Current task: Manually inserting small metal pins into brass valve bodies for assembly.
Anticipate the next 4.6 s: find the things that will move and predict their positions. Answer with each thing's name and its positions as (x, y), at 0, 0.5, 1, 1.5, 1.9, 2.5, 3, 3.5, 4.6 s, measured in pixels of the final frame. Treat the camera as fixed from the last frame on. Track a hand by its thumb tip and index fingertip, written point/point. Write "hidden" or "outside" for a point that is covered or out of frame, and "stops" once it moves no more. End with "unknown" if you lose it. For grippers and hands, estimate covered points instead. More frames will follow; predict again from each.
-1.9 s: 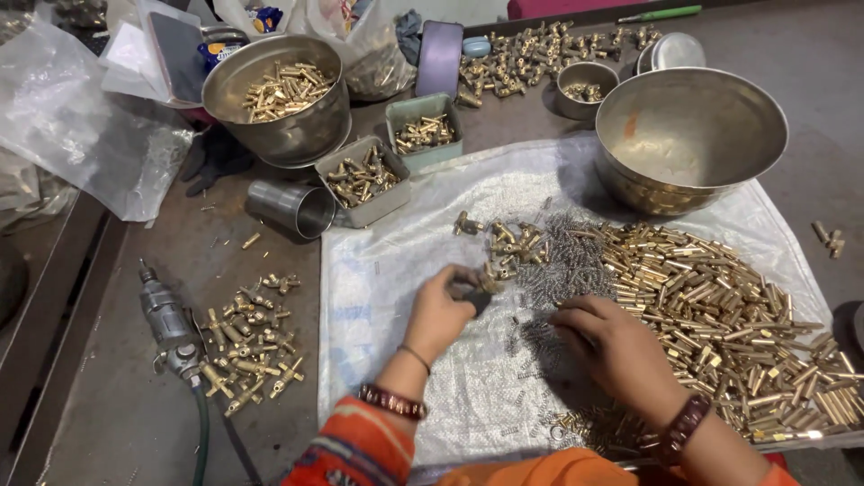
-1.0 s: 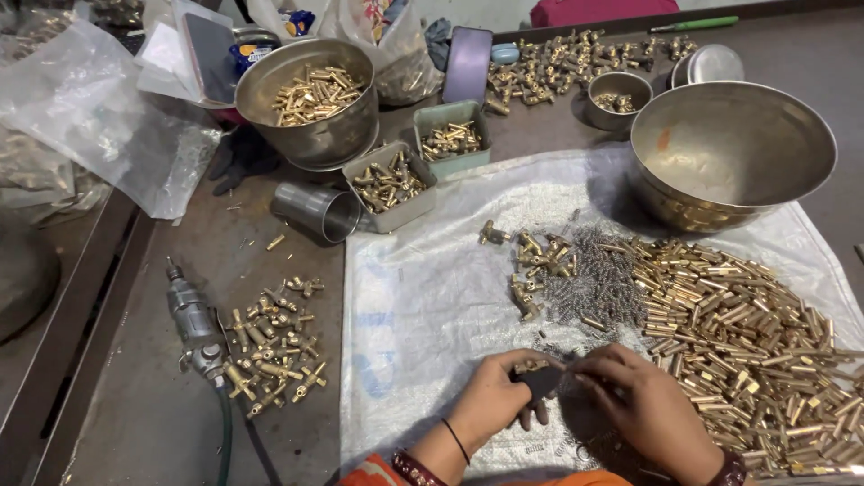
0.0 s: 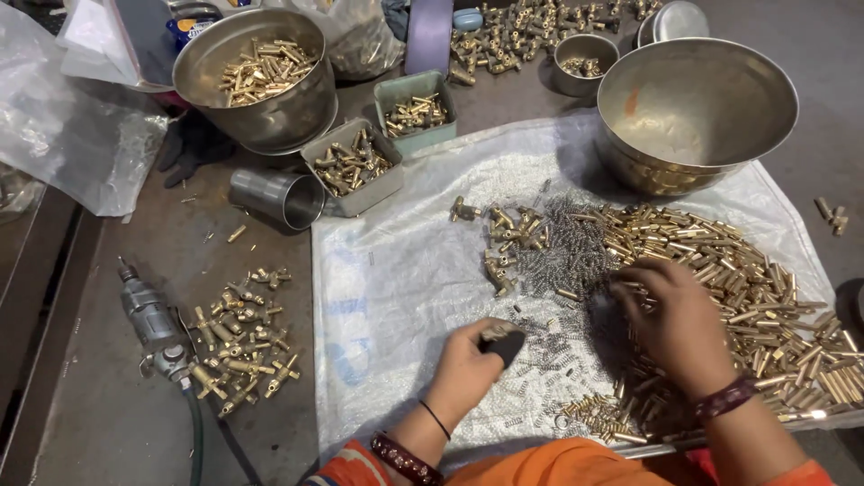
brass valve body: (497, 331) (484, 324) (496, 331) (497, 331) (517, 351) (528, 360) (497, 353) (495, 349) (495, 359)
brass pin: hidden hidden hidden (610, 275) (536, 338) (534, 345) hidden hidden hidden
left hand: (523, 349)/(526, 337) (498, 337)/(510, 322) (511, 346)/(521, 333) (512, 346)/(520, 333) (512, 375)/(527, 347) (540, 384)/(540, 381) (504, 329)/(519, 354) (499, 327)/(516, 345) (491, 320)/(505, 346)
right hand: (617, 291)/(619, 276) (634, 280)/(641, 261) (629, 285)/(638, 263) (619, 283)/(627, 272) (540, 345)/(526, 336) (542, 355)/(539, 323) (601, 298)/(600, 281) (566, 329)/(547, 311) (512, 358)/(507, 337)

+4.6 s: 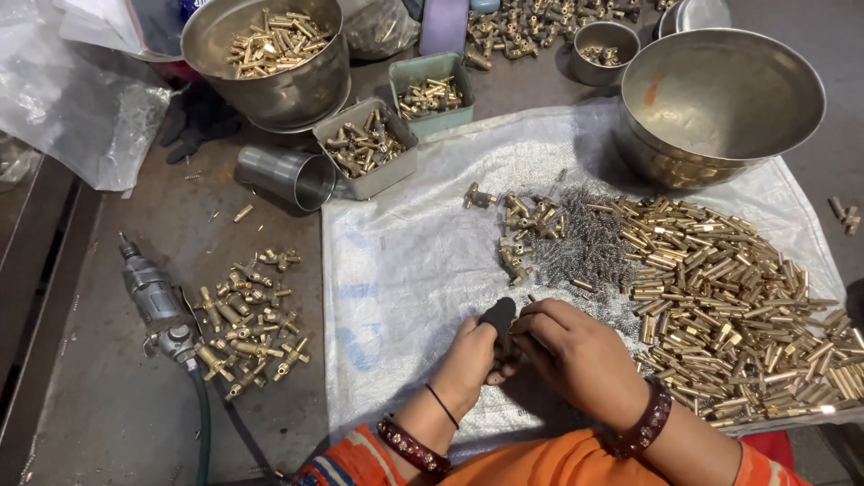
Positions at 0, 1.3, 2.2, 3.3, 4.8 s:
brass valve body: (513, 265) (490, 318) (506, 325) (516, 326) (516, 332)
left hand: (502, 311)/(516, 338) (512, 333)/(512, 302) (512, 346)/(522, 320) (527, 343)/(540, 328) (526, 351)/(535, 326)
right hand: (527, 351)/(522, 330) (536, 289)/(530, 272) (533, 312)/(525, 297) (684, 287)/(695, 267) (567, 332)/(553, 308)

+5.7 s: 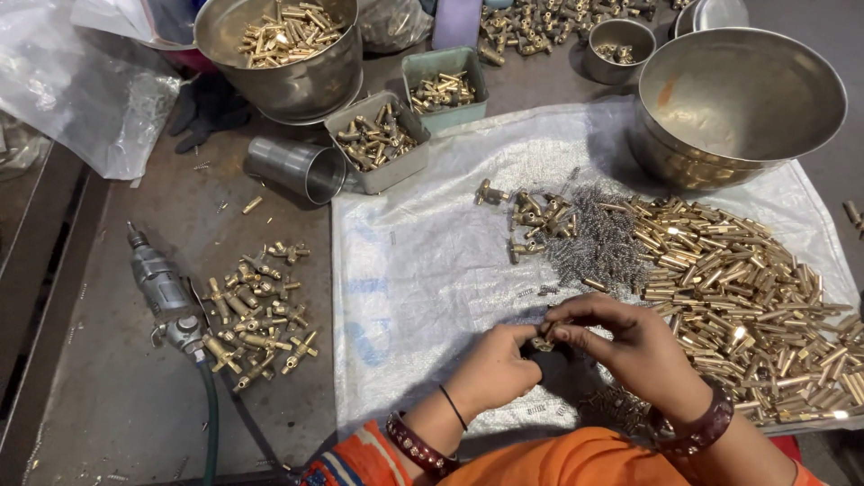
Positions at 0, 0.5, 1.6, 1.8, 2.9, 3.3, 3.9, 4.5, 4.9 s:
brass valve body: hidden (521, 386) (520, 372) (511, 361) (507, 354) (504, 352) (503, 354) stops
brass valve body: (541, 343) (545, 354) (536, 355) (524, 337) (515, 331) (512, 328) (512, 329) (513, 333) (513, 337)
left hand: (536, 366)/(551, 352) (535, 314)/(557, 343) (536, 316)/(564, 329) (530, 314)/(542, 346) (512, 295)/(534, 336) (503, 290)/(522, 338) (505, 295)/(518, 322) (505, 304)/(521, 324) (504, 315)/(522, 328)
right hand: (564, 334)/(553, 318) (567, 349)/(557, 323) (549, 350)/(545, 320) (615, 302)/(613, 282) (604, 316)/(609, 303) (592, 303)/(596, 291) (535, 345)/(530, 320) (531, 338)/(531, 325) (532, 343)/(530, 328)

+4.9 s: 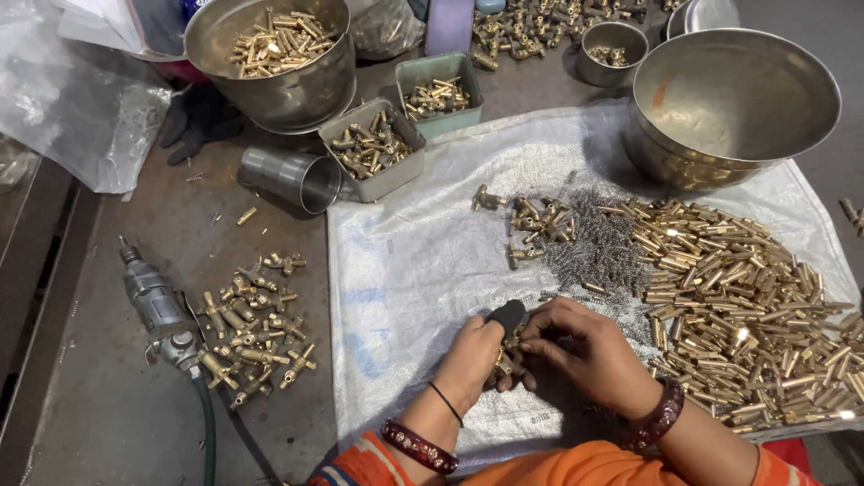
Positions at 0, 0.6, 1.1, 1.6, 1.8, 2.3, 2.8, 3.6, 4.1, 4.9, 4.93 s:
brass valve body: (513, 343) (501, 327) hidden hidden hidden hidden hidden hidden hidden hidden hidden
brass valve body: (524, 254) (524, 254) (529, 256) (499, 302) (510, 316) (518, 319) (257, 309) (478, 318) (542, 354) (535, 359) (533, 361)
brass pin: hidden hidden hidden hidden hidden hidden hidden hidden (571, 351) (545, 354) (543, 356)
left hand: (504, 320)/(522, 333) (490, 290)/(519, 339) (504, 315)/(520, 317) (503, 325)/(514, 299) (512, 335)/(523, 308) (538, 340)/(544, 308) (270, 321)/(254, 292) (493, 342)/(507, 308) (547, 381)/(558, 350) (536, 387)/(547, 365) (535, 387)/(547, 367)
right hand: (532, 348)/(531, 333) (542, 289)/(541, 273) (527, 267)/(522, 249) (545, 318)/(527, 299) (544, 302)/(537, 290) (575, 320)/(564, 302) (686, 289)/(679, 265) (601, 301)/(607, 271) (592, 356)/(573, 340) (554, 343)/(554, 348) (553, 346)/(555, 347)

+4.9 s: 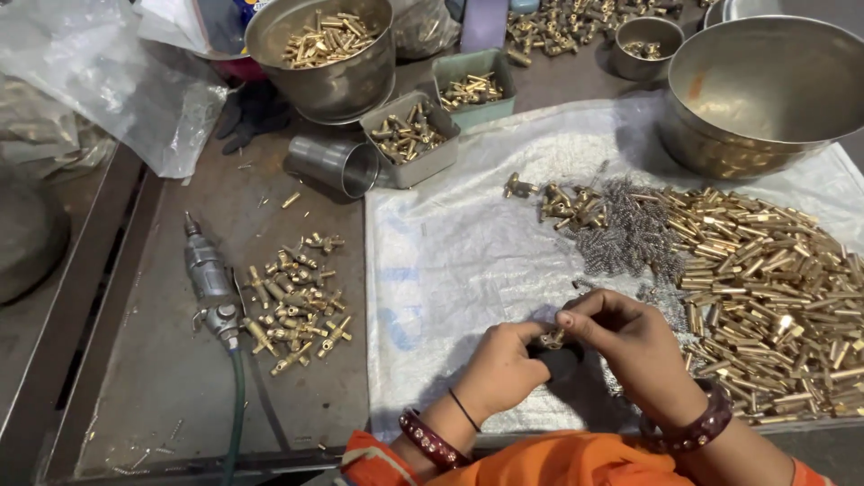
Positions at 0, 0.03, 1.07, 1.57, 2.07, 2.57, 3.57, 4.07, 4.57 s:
brass valve body: (551, 339) (549, 340) (509, 326) (533, 318) (533, 306) (535, 313) hidden hidden hidden
brass valve body: hidden hidden hidden hidden hidden hidden (562, 217) (533, 291) (546, 298)
left hand: (551, 364)/(563, 344) (550, 364)/(562, 346) (508, 283)/(527, 324) (525, 279)/(554, 317) (527, 264)/(548, 312) (526, 276)/(541, 301) (533, 297)/(556, 291) (543, 306)/(549, 292) (548, 315)/(556, 290)
right hand: (567, 320)/(569, 326) (566, 321)/(569, 324) outside (652, 382)/(625, 355) (635, 355)/(617, 330) (555, 310)/(551, 295) (579, 224)/(572, 209) (581, 325)/(567, 291) (591, 323)/(583, 300)

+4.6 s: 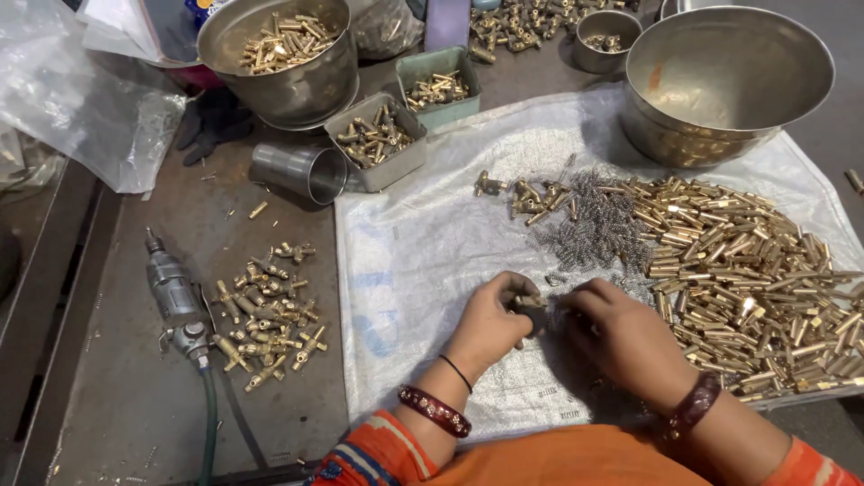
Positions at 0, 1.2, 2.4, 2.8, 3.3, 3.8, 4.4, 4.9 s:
brass valve body: (527, 301) (527, 300) (557, 317) (555, 320) (534, 312) (524, 309) (513, 305) (513, 305)
left hand: (530, 318)/(537, 293) (534, 318)/(543, 303) (552, 340)/(573, 321) (550, 346)/(569, 333) (535, 301)/(551, 315) (520, 295)/(536, 296) (512, 279)/(530, 308) (504, 282)/(524, 304)
right hand: (571, 326)/(563, 302) (666, 256)/(664, 238) (584, 302)/(577, 291) (578, 312)/(571, 300) (628, 268)/(619, 255) (582, 282)/(574, 267) (605, 302)/(595, 284) (532, 309)/(532, 294)

